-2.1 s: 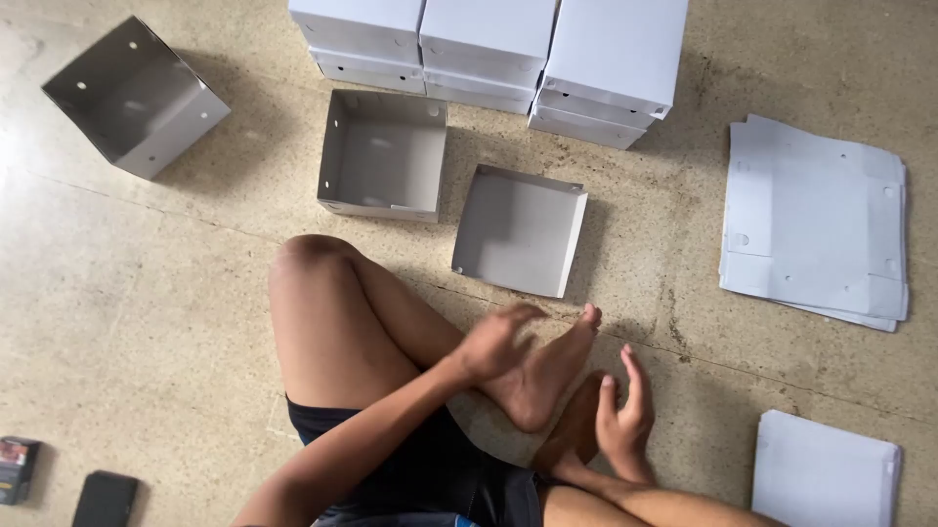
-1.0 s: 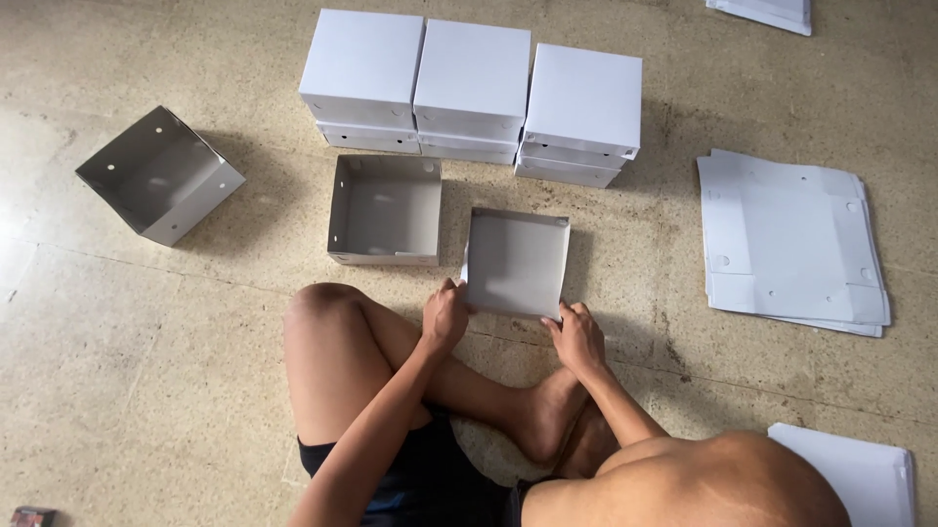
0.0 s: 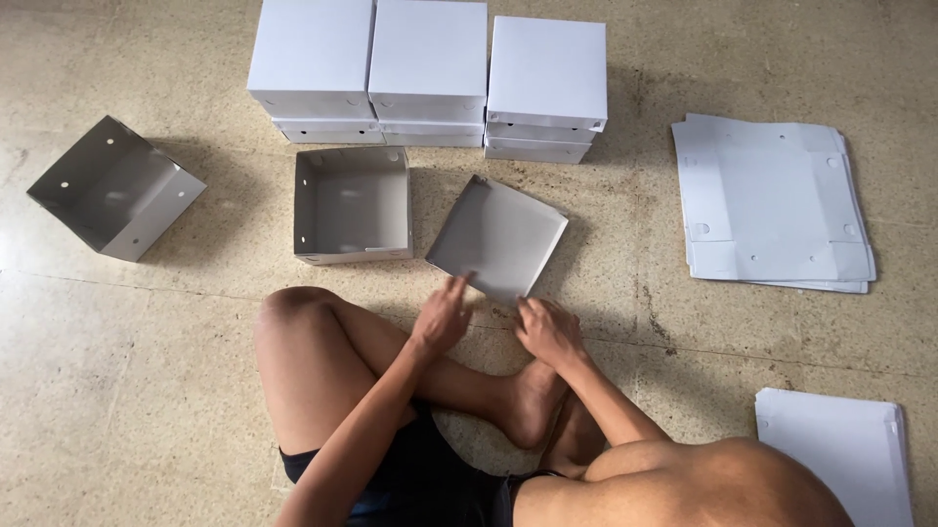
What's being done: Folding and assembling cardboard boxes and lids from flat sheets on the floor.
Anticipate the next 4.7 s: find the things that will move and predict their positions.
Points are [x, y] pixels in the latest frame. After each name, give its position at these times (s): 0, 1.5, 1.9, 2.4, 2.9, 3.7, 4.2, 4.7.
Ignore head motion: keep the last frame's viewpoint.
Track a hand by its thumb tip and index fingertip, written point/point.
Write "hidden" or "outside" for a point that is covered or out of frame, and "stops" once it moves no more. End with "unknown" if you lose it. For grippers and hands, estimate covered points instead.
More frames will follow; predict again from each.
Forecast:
shallow white cardboard lid: [497, 240] [495, 251] [516, 240] [519, 224] [509, 231] [516, 244] [529, 251] [481, 271]
left hand: [470, 305]/[472, 274] [465, 302]/[452, 272] [463, 299]/[445, 261] [495, 316]/[510, 281] [480, 303]/[481, 288] [473, 304]/[472, 277] [524, 320]/[522, 315] [528, 335]/[533, 320]
right hand: [515, 321]/[519, 300] [536, 310]/[543, 294] [545, 306]/[560, 285] [540, 314]/[532, 291] [550, 314]/[584, 267] [555, 308]/[575, 280] [532, 318]/[532, 324] [546, 330]/[550, 331]

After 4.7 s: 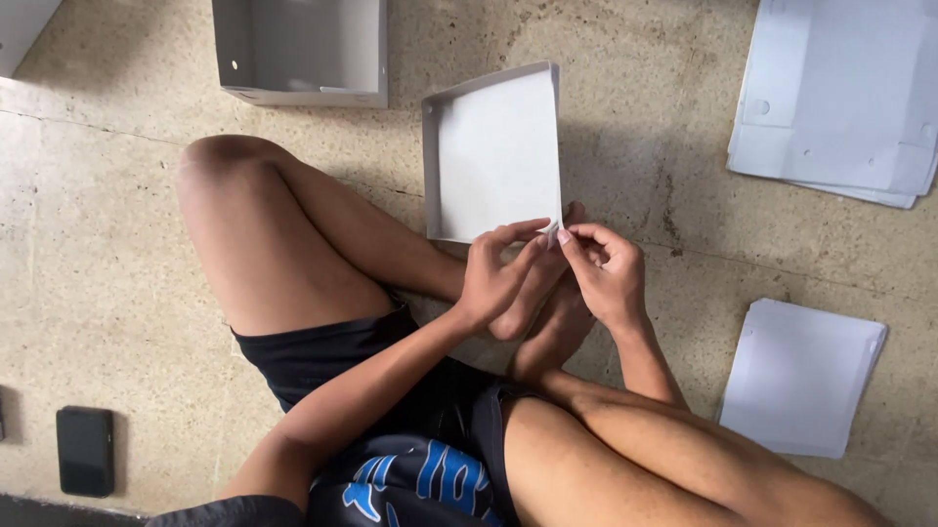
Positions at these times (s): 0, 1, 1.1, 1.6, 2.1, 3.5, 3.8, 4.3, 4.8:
shallow white cardboard lid: [492, 155] [480, 158] [478, 159] [477, 156] [486, 158] [526, 192] [519, 189] [511, 176] [515, 203]
left hand: [541, 245]/[549, 226] [546, 248]/[547, 236] [546, 250]/[547, 237] [537, 233]/[541, 221] [530, 237]/[533, 233] [454, 237]/[453, 224] [449, 229]/[451, 212] [436, 222]/[434, 196] [404, 201]/[408, 182]
right hand: [563, 240]/[566, 239] [552, 241]/[560, 239] [550, 242]/[558, 240] [534, 256]/[527, 231] [537, 242]/[538, 245] [597, 229]/[620, 196] [592, 228]/[606, 200] [581, 232]/[591, 206] [625, 218]/[642, 188]

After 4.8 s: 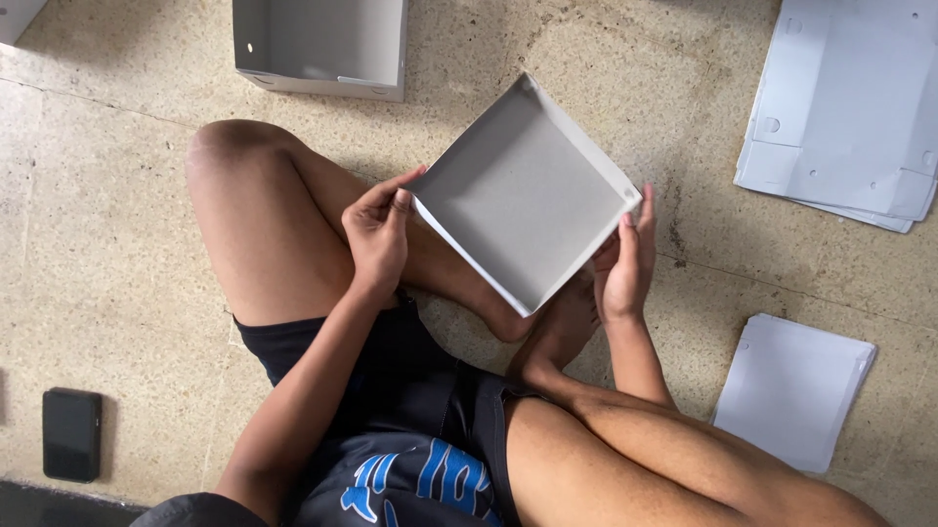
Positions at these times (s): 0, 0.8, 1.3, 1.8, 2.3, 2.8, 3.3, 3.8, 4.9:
shallow white cardboard lid: [523, 195] [528, 155] [547, 163] [524, 157] [530, 137] [559, 223] [529, 265] [536, 151] [515, 121]
left hand: [410, 186]/[416, 167] [465, 218]/[455, 175] [496, 252]/[437, 164] [482, 234]/[440, 169] [443, 187]/[420, 144] [496, 175]/[532, 164] [545, 189]/[535, 117] [648, 181]/[688, 163] [543, 222]/[549, 210]
right hand: [631, 217]/[648, 188] [634, 224]/[637, 210] [616, 237]/[613, 216] [592, 227]/[604, 202] [584, 233]/[617, 192] [627, 216]/[673, 159] [595, 210]/[586, 219] [654, 217]/[678, 196] [564, 212]/[562, 209]

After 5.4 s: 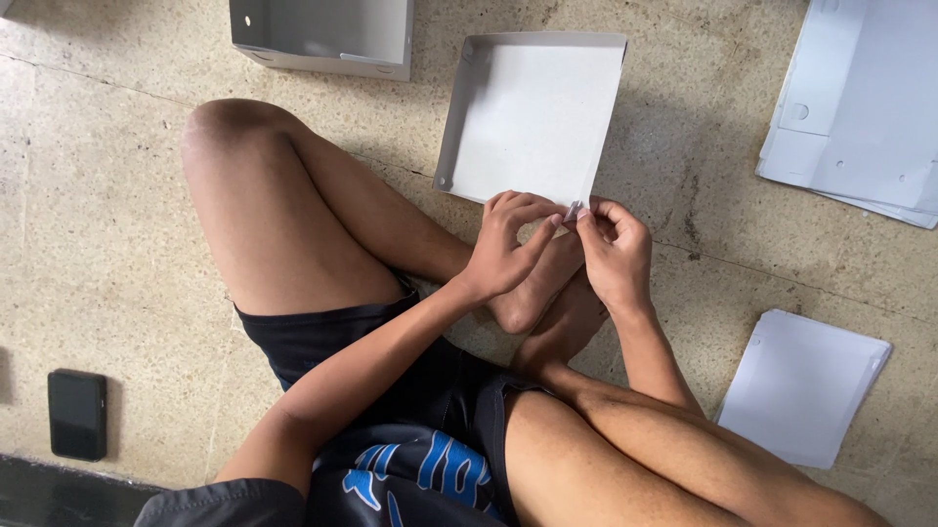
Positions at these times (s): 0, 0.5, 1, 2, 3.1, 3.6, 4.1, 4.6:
shallow white cardboard lid: [532, 120] [521, 116] [517, 115] [508, 113] [579, 199] [578, 209] [541, 186] [533, 174]
left hand: [558, 218]/[568, 211] [563, 221]/[571, 213] [564, 222]/[568, 213] [555, 209]/[558, 211] [498, 258]/[507, 260] [503, 241]/[486, 235] [464, 217]/[446, 177] [456, 194]/[449, 151]
right hand: [585, 217]/[579, 215] [578, 217]/[576, 217] [575, 217]/[580, 216] [558, 221]/[560, 217] [640, 200]/[689, 166] [613, 212]/[650, 182] [575, 224]/[612, 189] [618, 214]/[617, 190]

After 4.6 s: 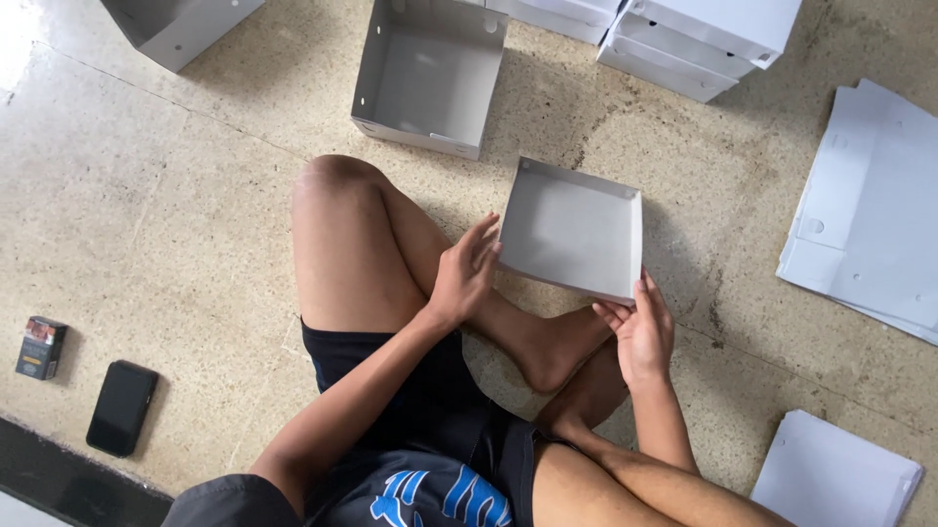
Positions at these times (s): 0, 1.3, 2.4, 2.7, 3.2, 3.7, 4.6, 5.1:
shallow white cardboard lid: [572, 231] [651, 188] [651, 188] [669, 191] [708, 176] [681, 177] outside [497, 76]
deep cardboard box base with holes: [429, 76] [500, 96] [514, 118] [522, 131] [536, 155] [544, 170] [531, 147] [519, 167]
left hand: [501, 248]/[499, 213] [487, 185]/[447, 136] [511, 210]/[486, 177] [513, 233]/[506, 208] [570, 240]/[579, 211] [504, 211]/[449, 160] [517, 226]/[474, 159] [496, 212]/[470, 159]
right hand: [641, 282]/[640, 263] [560, 186]/[611, 131] [713, 258]/[767, 244] [744, 249]/[747, 256] [826, 153]/[811, 168] [746, 135]/[752, 155] [721, 26]/outside [548, 157]/[554, 131]

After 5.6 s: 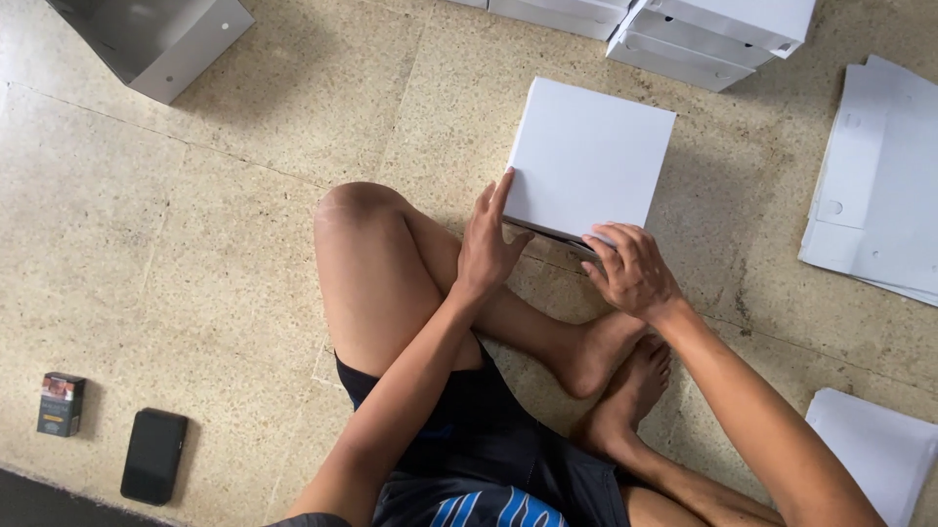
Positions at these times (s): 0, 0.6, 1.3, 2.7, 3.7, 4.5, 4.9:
shallow white cardboard lid: [589, 161] [570, 129] [528, 113] [498, 137] [520, 130] [500, 138] [498, 201]
deep cardboard box base with holes: [575, 220] [598, 198] [568, 115] [533, 142] [561, 130] [539, 130] [538, 195]
left hand: [528, 238]/[507, 169] [554, 239]/[519, 172] [532, 214]/[504, 154] [466, 214]/[484, 173] [519, 238]/[517, 204] [502, 246]/[500, 187] [465, 198]/[475, 159]
right hand: [581, 263]/[586, 233] [592, 217]/[657, 141] [556, 204]/[557, 168] [555, 210]/[602, 138] [547, 216]/[556, 184] [556, 213]/[564, 201] [555, 201]/[574, 148]

